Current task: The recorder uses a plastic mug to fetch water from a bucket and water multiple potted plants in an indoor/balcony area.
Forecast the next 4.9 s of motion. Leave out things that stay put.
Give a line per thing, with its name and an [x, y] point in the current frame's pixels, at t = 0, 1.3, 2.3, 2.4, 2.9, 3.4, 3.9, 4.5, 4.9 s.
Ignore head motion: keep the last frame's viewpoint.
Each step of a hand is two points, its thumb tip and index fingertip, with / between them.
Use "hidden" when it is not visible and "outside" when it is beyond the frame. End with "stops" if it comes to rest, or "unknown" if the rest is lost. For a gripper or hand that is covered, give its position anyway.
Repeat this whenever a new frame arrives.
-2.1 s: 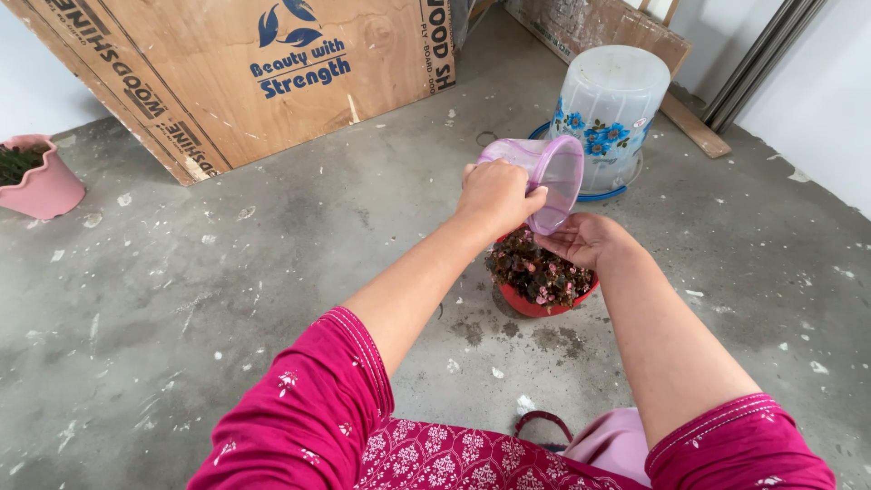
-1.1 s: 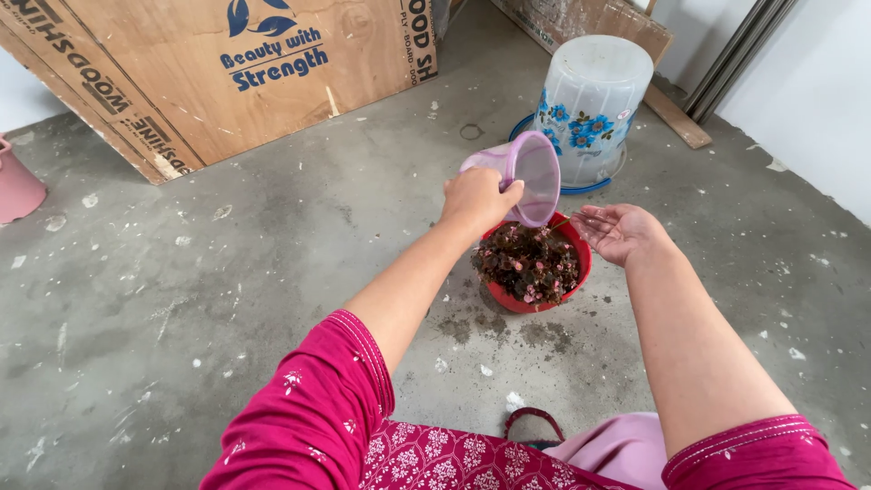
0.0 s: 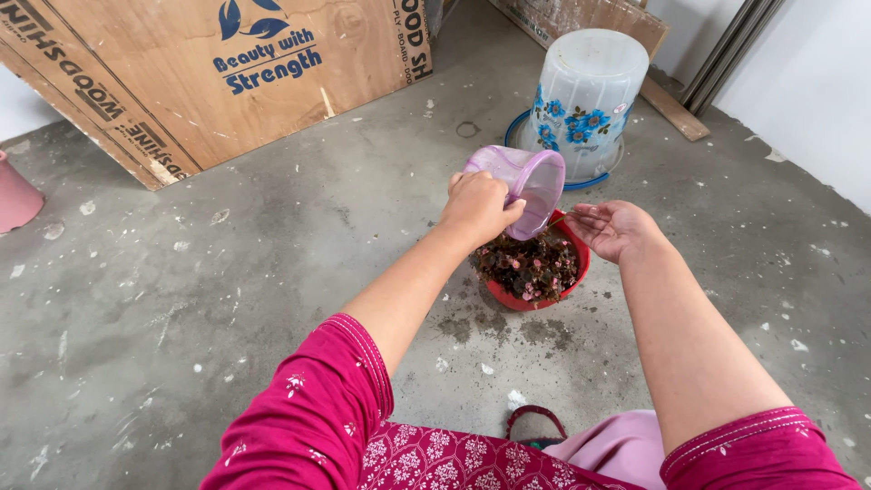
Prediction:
translucent purple plastic mug: [520, 186] [525, 182] [523, 187] [524, 186] [530, 183] [532, 181] [529, 175] [533, 164] [537, 161]
left hand: [521, 205]/[499, 208] [524, 205]/[502, 206] [522, 212]/[501, 210] [524, 212]/[503, 210] [530, 211]/[509, 207] [532, 212]/[511, 206] [531, 209]/[509, 205] [537, 208]/[517, 200] [539, 211]/[520, 199]
right hand: [599, 208]/[580, 209] [598, 210]/[581, 210] [592, 211]/[575, 214] [591, 211]/[575, 214] [586, 211]/[567, 216] [582, 210]/[564, 218] [578, 210]/[560, 218] [584, 208]/[566, 216] [585, 208]/[565, 217]

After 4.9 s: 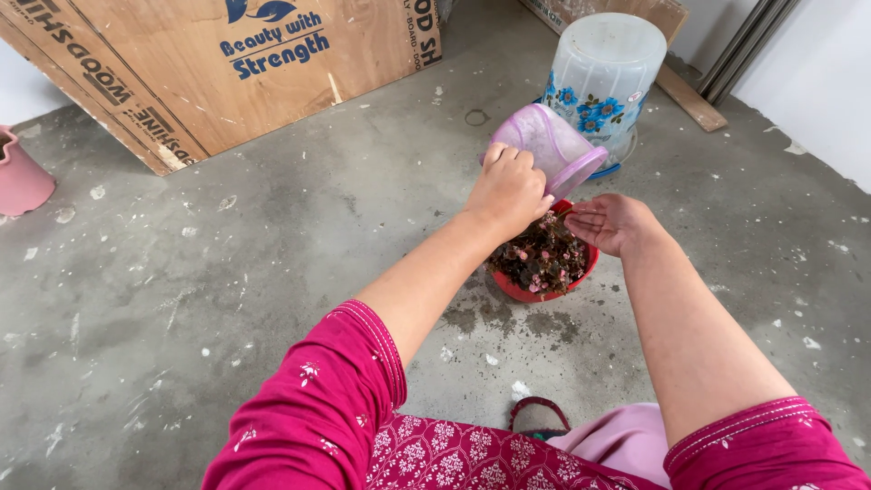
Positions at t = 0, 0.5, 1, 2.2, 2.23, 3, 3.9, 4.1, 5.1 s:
translucent purple plastic mug: [548, 151] [517, 149] [470, 170] outside outside hidden hidden hidden hidden
left hand: [549, 203]/[530, 190] [521, 173]/[501, 192] [458, 181]/[454, 211] unknown
right hand: [597, 200]/[576, 209] [584, 201]/[576, 208] [563, 208]/[564, 206] unknown

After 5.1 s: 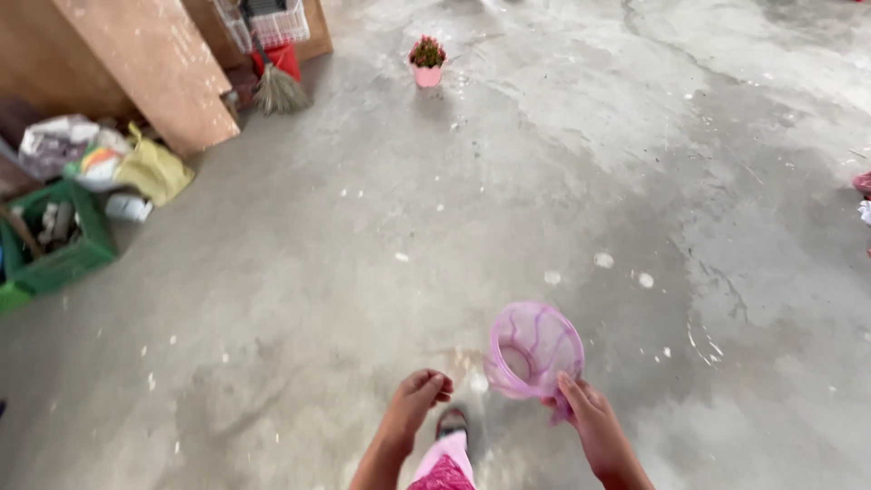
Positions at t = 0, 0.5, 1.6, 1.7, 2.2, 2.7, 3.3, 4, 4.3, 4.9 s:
translucent purple plastic mug: [535, 353] [557, 223] [538, 3] outside outside outside outside outside outside outside
left hand: [439, 376]/[449, 383] [489, 184]/[494, 191] outside outside outside outside outside outside outside outside
right hand: [567, 377]/[547, 386] [581, 234]/[570, 250] outside/[548, 17] outside/[546, 10] outside outside outside outside outside outside

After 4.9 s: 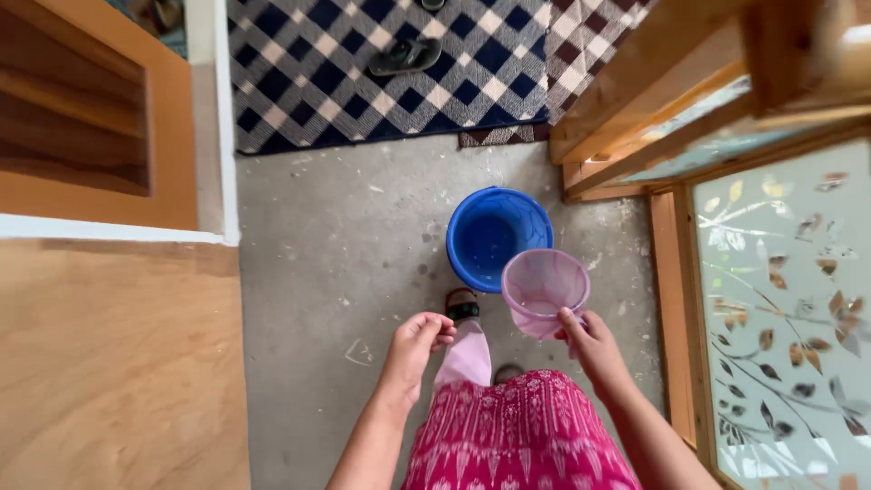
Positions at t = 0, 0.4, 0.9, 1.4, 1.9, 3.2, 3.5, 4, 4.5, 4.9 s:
translucent purple plastic mug: [544, 291] [507, 239] [509, 246] [508, 248] [504, 240] [631, 435] outside outside outside outside
left hand: [438, 322]/[450, 327] [466, 263]/[474, 267] [456, 244]/[464, 246] [460, 244]/[468, 246] [486, 266]/[493, 269] [585, 433]/[563, 441] outside outside outside outside
right hand: [565, 316]/[559, 327] [509, 245]/[524, 259] [500, 250]/[514, 255] [503, 253]/[517, 259] [517, 260]/[516, 263] outside outside outside outside outside

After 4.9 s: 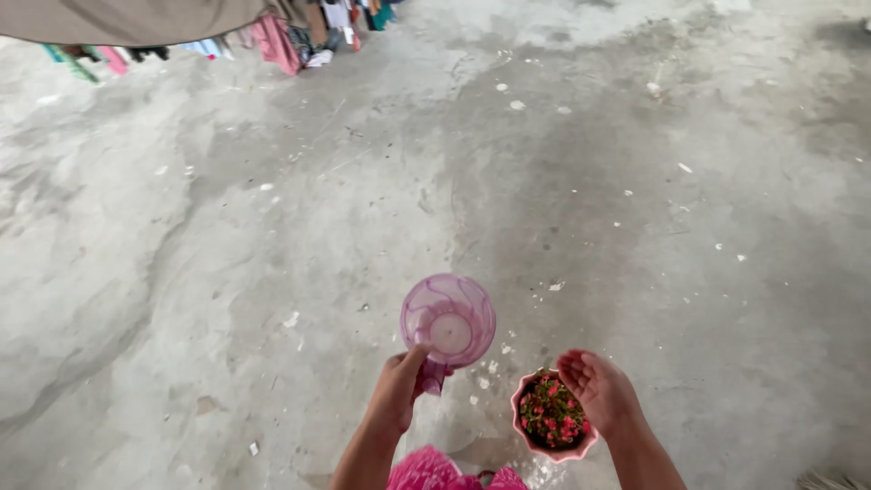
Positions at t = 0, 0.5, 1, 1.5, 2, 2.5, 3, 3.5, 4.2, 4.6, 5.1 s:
translucent purple plastic mug: [448, 323] [507, 155] [569, 46] outside outside outside outside outside outside outside outside
left hand: [422, 347]/[441, 361] [487, 163]/[494, 181] [554, 51]/[559, 66] outside outside outside outside outside outside outside outside
right hand: [589, 361]/[574, 358] [589, 195]/[579, 192] [648, 91]/[640, 87] outside outside outside outside outside outside outside outside

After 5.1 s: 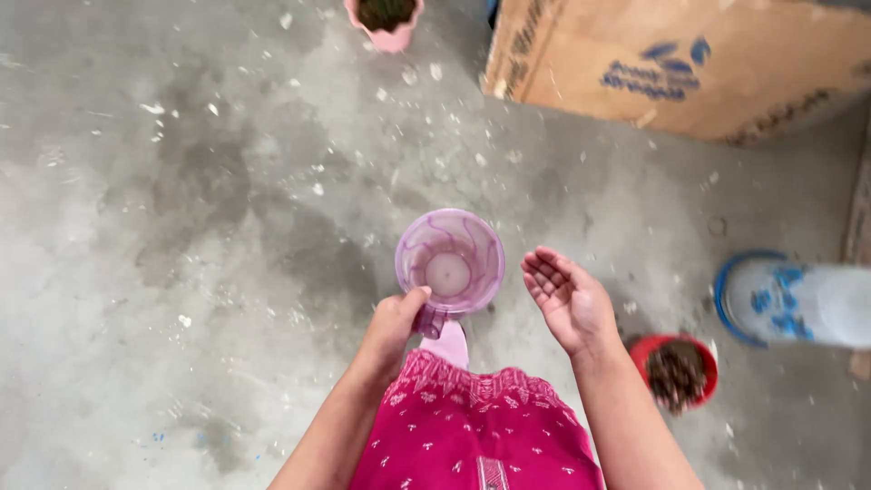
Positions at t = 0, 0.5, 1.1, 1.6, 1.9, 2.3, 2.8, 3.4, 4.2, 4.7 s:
translucent purple plastic mug: [449, 263] [362, 34] outside outside [310, 1] outside [304, 6] [307, 1] outside outside
left hand: [424, 286]/[439, 305] [347, 85]/[368, 102] outside [280, 0]/[292, 12] [308, 24]/[316, 30] [305, 17]/[311, 21] [308, 25]/[315, 29] [305, 11]/[304, 31] [343, 12]/[348, 20] [353, 13]/[354, 23]
right hand: [562, 256]/[542, 249] [533, 25]/[515, 27] outside outside [429, 9]/[430, 11] [421, 2]/[435, 3] outside/[433, 1] outside/[433, 2] outside/[433, 2] [412, 0]/outside

